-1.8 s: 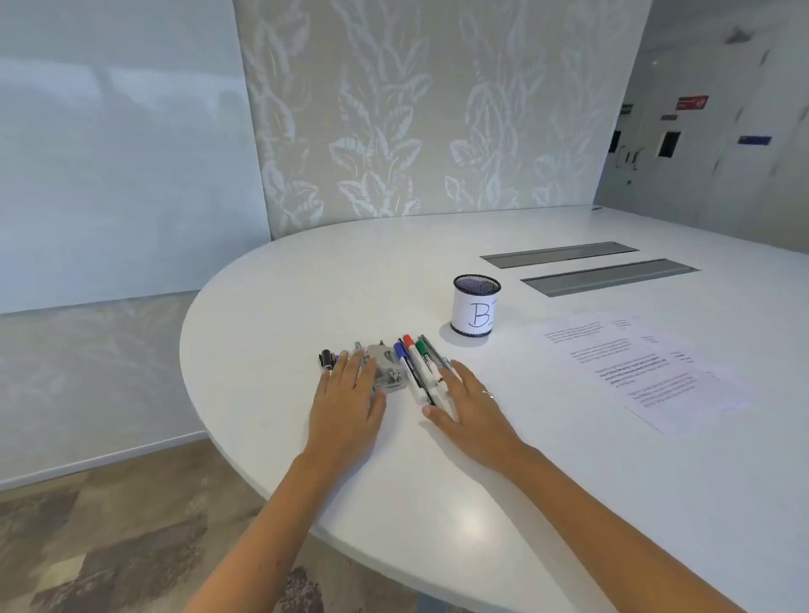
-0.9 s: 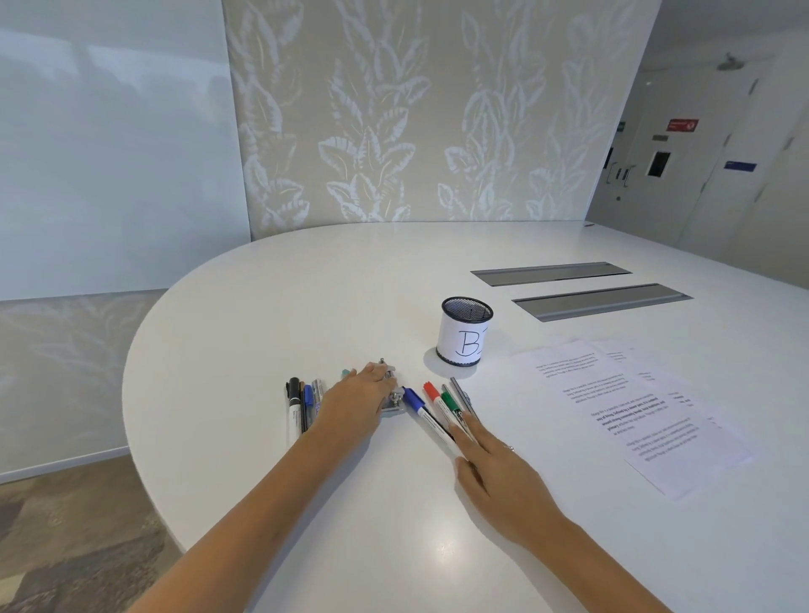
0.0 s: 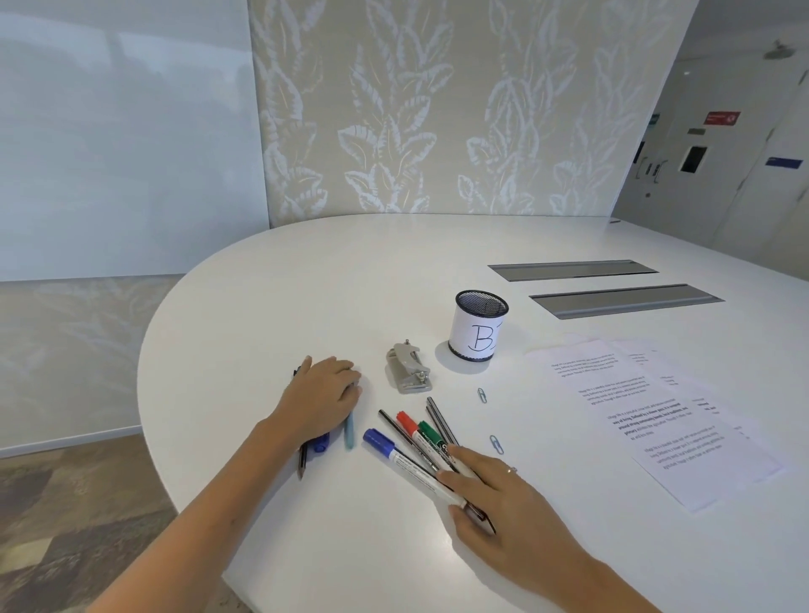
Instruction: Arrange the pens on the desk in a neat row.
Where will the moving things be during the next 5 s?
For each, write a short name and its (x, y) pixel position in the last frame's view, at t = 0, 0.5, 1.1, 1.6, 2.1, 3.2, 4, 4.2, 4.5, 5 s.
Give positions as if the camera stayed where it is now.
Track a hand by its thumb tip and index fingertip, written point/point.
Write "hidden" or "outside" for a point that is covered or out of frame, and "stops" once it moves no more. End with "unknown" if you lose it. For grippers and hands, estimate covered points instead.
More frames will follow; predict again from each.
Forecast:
bunch of black, blue and teal pens: (321, 436) (319, 428) (313, 411) (314, 410) (315, 415) (317, 406) stops
bunch of blue, red and green markers with pencils: (423, 451) (380, 429) (353, 402) (350, 405) (356, 409) stops
blue paper clip: (496, 445) (496, 445) (496, 445) (496, 445) (496, 445) (496, 445) (391, 407) (383, 417) stops
blue paper clip: (482, 396) (482, 396) (482, 396) (482, 396) (482, 396) (482, 396) (482, 396) (482, 396) (482, 396) (385, 411)
left hand: (354, 380)/(357, 372) (327, 386)/(325, 364) (316, 362)/(324, 350) (317, 357)/(333, 363) (312, 360)/(320, 356) (312, 358)/(321, 365) (310, 358)/(321, 368) (310, 358)/(321, 367) (311, 360)/(316, 377) (311, 360)/(319, 374)
right hand: (455, 516)/(438, 482) (378, 483)/(374, 443) (312, 440)/(347, 380) (315, 432)/(344, 380) (441, 447)/(475, 410) (435, 427)/(458, 389) (372, 457)/(391, 407) (391, 403)/(405, 376) (397, 366)/(409, 339) (390, 396)/(421, 352)

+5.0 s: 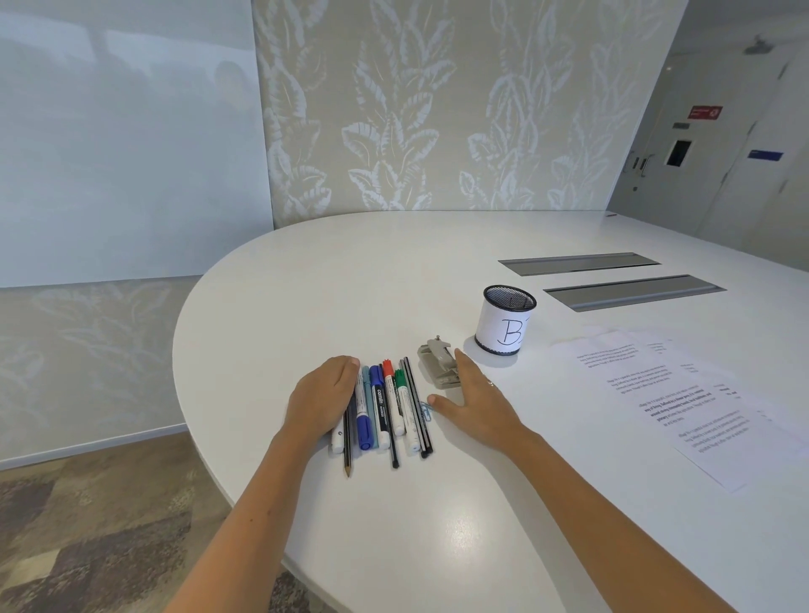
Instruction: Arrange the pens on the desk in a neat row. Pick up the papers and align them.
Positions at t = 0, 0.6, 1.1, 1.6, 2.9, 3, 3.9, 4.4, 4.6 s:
stack of printed papers: (676, 399) (676, 399) (676, 399) (718, 395) (662, 390) (660, 390) (685, 373) (752, 275) (746, 296)
grey metal hole punch: (439, 363) (453, 361) (547, 379) (564, 380) stops
left hand: (351, 358)/(357, 372) (352, 360)/(354, 377) (359, 356)/(375, 349) (663, 394)/(670, 372) (660, 393)/(629, 364) (660, 392)/(628, 364) (663, 344)/(631, 330) (734, 271)/(734, 265) (735, 287)/(732, 281)
right hand: (430, 392)/(455, 348) (460, 375)/(456, 344) (552, 394)/(549, 361) (648, 368)/(639, 353) (694, 384)/(732, 372) (693, 384)/(728, 374) (749, 366)/(733, 353) (798, 295)/(797, 285) (792, 312)/(784, 304)

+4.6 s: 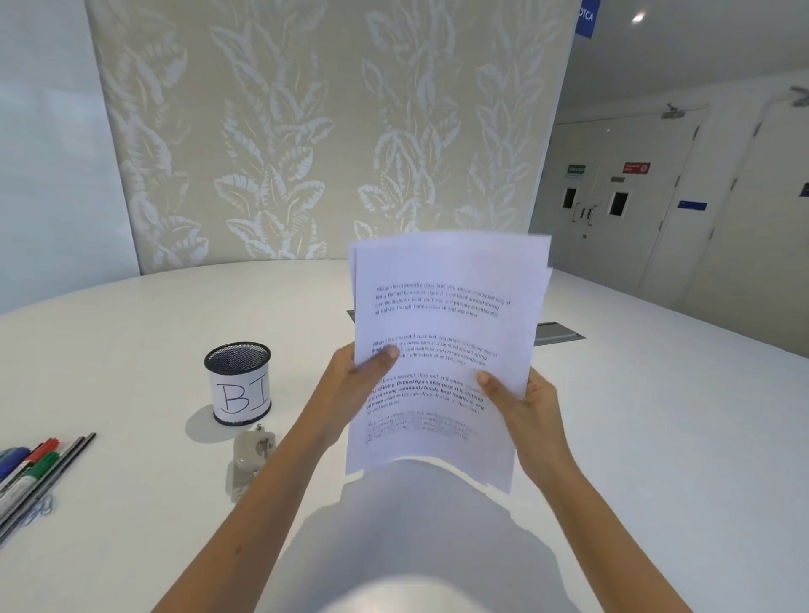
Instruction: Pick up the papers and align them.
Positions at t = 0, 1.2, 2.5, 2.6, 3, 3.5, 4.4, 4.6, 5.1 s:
stack of printed papers: (442, 354) (442, 352) (437, 401) (441, 387) (434, 365) (448, 343) (427, 375) stops
left hand: (398, 345)/(410, 338) (375, 330)/(386, 324) (369, 404)/(371, 383) (363, 379)/(336, 342) (407, 359)/(410, 342) (386, 356)/(404, 356) (379, 388)/(397, 382) (386, 397)/(391, 382) (374, 337)/(360, 330)
right hand: (480, 373)/(479, 363) (515, 347)/(524, 355) (500, 431)/(499, 420) (511, 416)/(512, 407) (529, 341)/(512, 337) (516, 344)/(506, 328) (444, 397)/(444, 386) (444, 414)/(445, 414) (495, 358)/(502, 366)

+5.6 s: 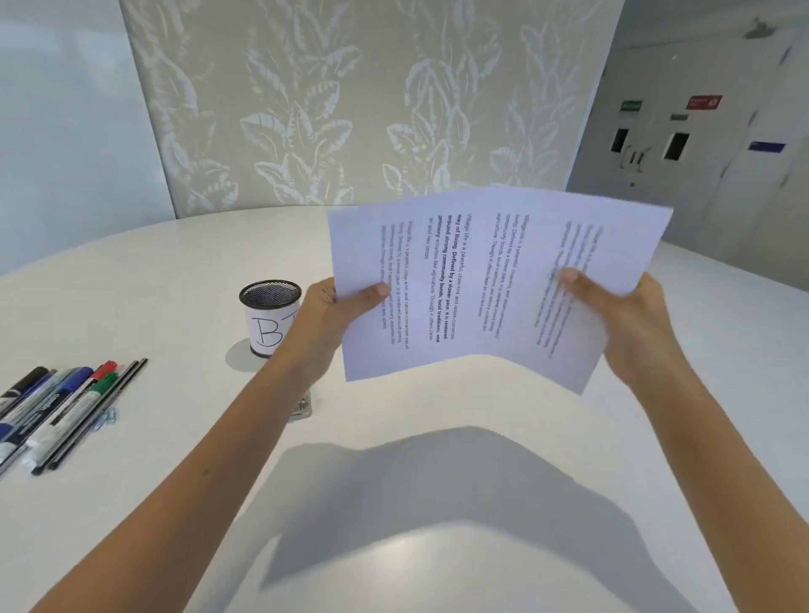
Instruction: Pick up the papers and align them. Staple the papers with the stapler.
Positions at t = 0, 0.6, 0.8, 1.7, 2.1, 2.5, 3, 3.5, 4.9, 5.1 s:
stack of printed papers: (480, 278) (462, 319) (464, 338) (433, 323) (435, 357) (419, 391) (399, 383) (377, 379) (371, 387) (371, 387)
grey metal hole punch: (301, 406) (301, 406) (301, 406) (301, 406) (301, 406) (278, 395) (270, 388) (266, 388) (252, 386) (253, 386)
left hand: (389, 293)/(396, 279) (402, 341)/(405, 325) (398, 352)/(403, 338) (378, 351)/(380, 336) (271, 346)/(269, 358) (293, 375)/(281, 381) (284, 367)/(276, 372) (283, 369)/(260, 344) (280, 371)/(292, 367) (280, 371)/(292, 366)
right hand: (570, 270)/(572, 248) (522, 347)/(529, 333) (519, 365)/(526, 349) (476, 357)/(485, 349) (487, 377)/(480, 372) (471, 390)/(464, 393) (457, 379)/(462, 399) (438, 373)/(445, 397) (432, 380)/(430, 397) (429, 379)/(433, 399)

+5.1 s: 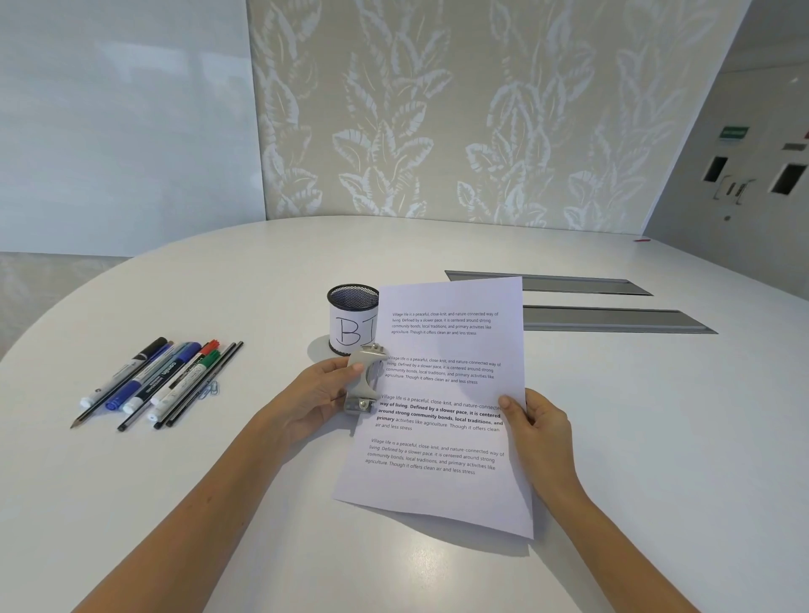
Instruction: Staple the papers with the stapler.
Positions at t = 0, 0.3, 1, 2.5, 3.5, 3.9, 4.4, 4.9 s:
stack of printed papers: (442, 398) (441, 398) (440, 401) (424, 437) (475, 413) (498, 405) stops
grey metal hole punch: (364, 379) (364, 379) (364, 382) (339, 417) (302, 392) (299, 387) (292, 369) (273, 379)
left hand: (362, 370)/(372, 366) (361, 370)/(370, 365) (368, 370)/(375, 376) (342, 399)/(334, 409) (304, 361)/(314, 373) (293, 364)/(312, 372) (295, 374)/(326, 361) (301, 378)/(285, 367)
right hand: (503, 399)/(504, 419) (500, 400)/(500, 420) (499, 406)/(498, 424) (484, 433)/(486, 450) (530, 421)/(519, 419) (543, 432)/(536, 436) stops

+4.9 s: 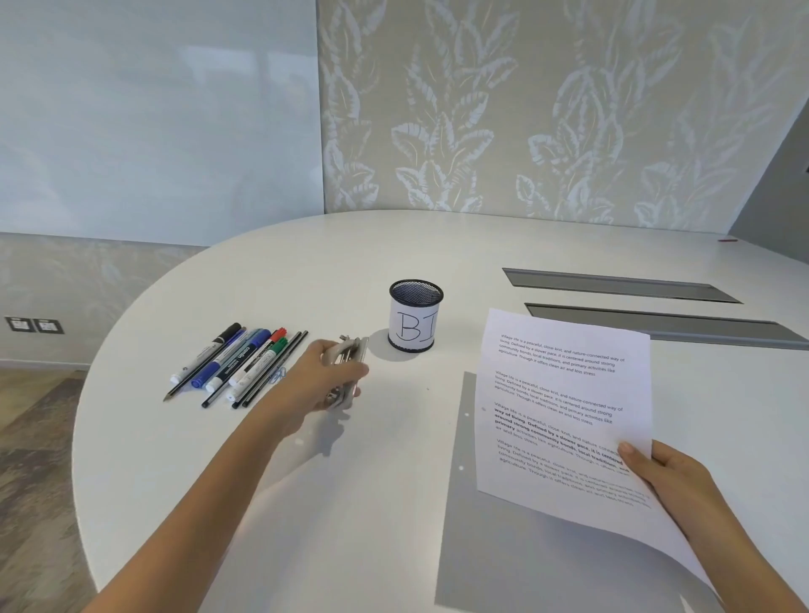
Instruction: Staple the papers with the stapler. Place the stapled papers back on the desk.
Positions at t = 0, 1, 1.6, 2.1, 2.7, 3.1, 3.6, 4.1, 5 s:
stack of printed papers: (565, 415) (554, 422) (675, 267) (679, 360) (660, 343) (655, 362) (659, 342) (647, 389) (680, 355)
grey metal hole punch: (341, 370) hidden (327, 384) stops
left hand: (366, 370)/(350, 358) (347, 365)/(316, 314) (586, 306)/(606, 289) (610, 362)/(622, 344) (569, 311)/(520, 241) (591, 319)/(575, 321) (549, 325)/(563, 324) (567, 376)/(569, 358) (606, 301)/(596, 303)
right hand: (619, 446)/(608, 453) (616, 441)/(606, 444) (784, 320)/(766, 324) (725, 387)/(724, 373) (707, 392)/(720, 386) (734, 368)/(743, 364) (805, 357)/(772, 330) (757, 394)/(745, 382) outside/(799, 293)

